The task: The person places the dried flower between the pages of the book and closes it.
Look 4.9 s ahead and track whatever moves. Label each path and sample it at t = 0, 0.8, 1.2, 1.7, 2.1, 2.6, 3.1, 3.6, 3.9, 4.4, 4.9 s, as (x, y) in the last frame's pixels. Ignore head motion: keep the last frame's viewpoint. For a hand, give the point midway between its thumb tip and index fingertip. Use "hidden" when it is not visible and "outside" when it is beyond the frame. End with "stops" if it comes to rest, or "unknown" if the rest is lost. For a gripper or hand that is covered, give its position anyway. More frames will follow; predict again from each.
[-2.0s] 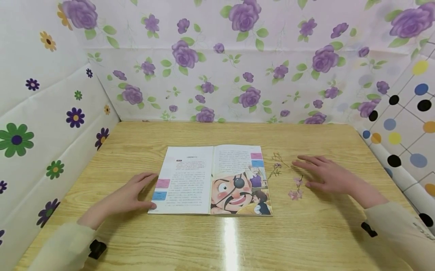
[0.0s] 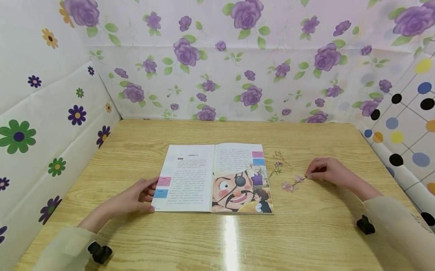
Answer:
pink dried flower sprig: (294, 184) (290, 176) (287, 171) (277, 159) (258, 156) (241, 160) (231, 168) (227, 172) stops
right hand: (302, 174) (301, 171) (298, 163) (285, 149) (268, 144) (249, 146) (237, 154) (233, 159) (233, 162) stops

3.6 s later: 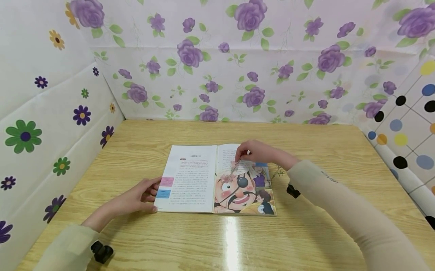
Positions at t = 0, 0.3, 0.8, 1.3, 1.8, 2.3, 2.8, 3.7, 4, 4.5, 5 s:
right hand: (236, 160) (236, 162) (237, 164) (237, 164) (237, 166) (239, 170) (244, 190) (247, 204) (251, 203) (261, 191) (261, 177)

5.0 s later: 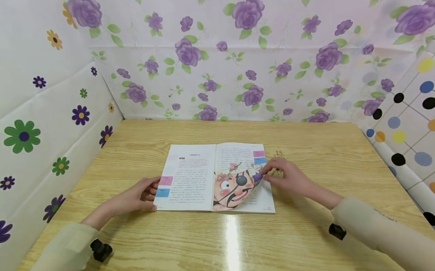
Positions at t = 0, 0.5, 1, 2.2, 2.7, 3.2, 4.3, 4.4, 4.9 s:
right hand: (260, 175) (257, 159) (249, 147) (190, 137) (171, 149) (168, 158) (170, 162) (171, 162) (175, 163)

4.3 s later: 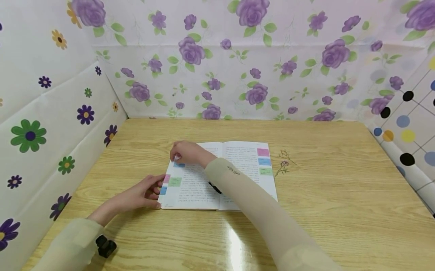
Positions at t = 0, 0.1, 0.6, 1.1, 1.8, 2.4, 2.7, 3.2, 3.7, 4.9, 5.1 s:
right hand: (174, 161) (174, 161) (178, 163) (179, 162) (208, 146) (251, 139) (266, 142) (281, 152) (289, 160) (292, 159) (292, 159)

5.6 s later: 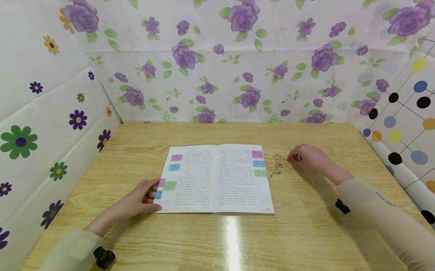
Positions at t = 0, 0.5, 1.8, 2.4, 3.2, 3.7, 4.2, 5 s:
orange dried flower sprig: (281, 157) (273, 154) (234, 163) (230, 168) (229, 170) (229, 170) stops
right hand: (287, 159) (280, 154) (243, 164) (238, 169) (238, 171) (238, 171) (236, 171) (234, 171)

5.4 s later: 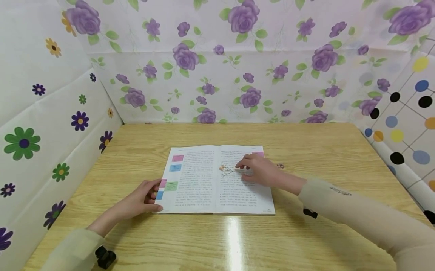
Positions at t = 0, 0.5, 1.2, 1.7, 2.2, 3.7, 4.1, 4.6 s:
right hand: (236, 172) (241, 183) (245, 203) (245, 204) (234, 205) (255, 189) (257, 179) (257, 170)

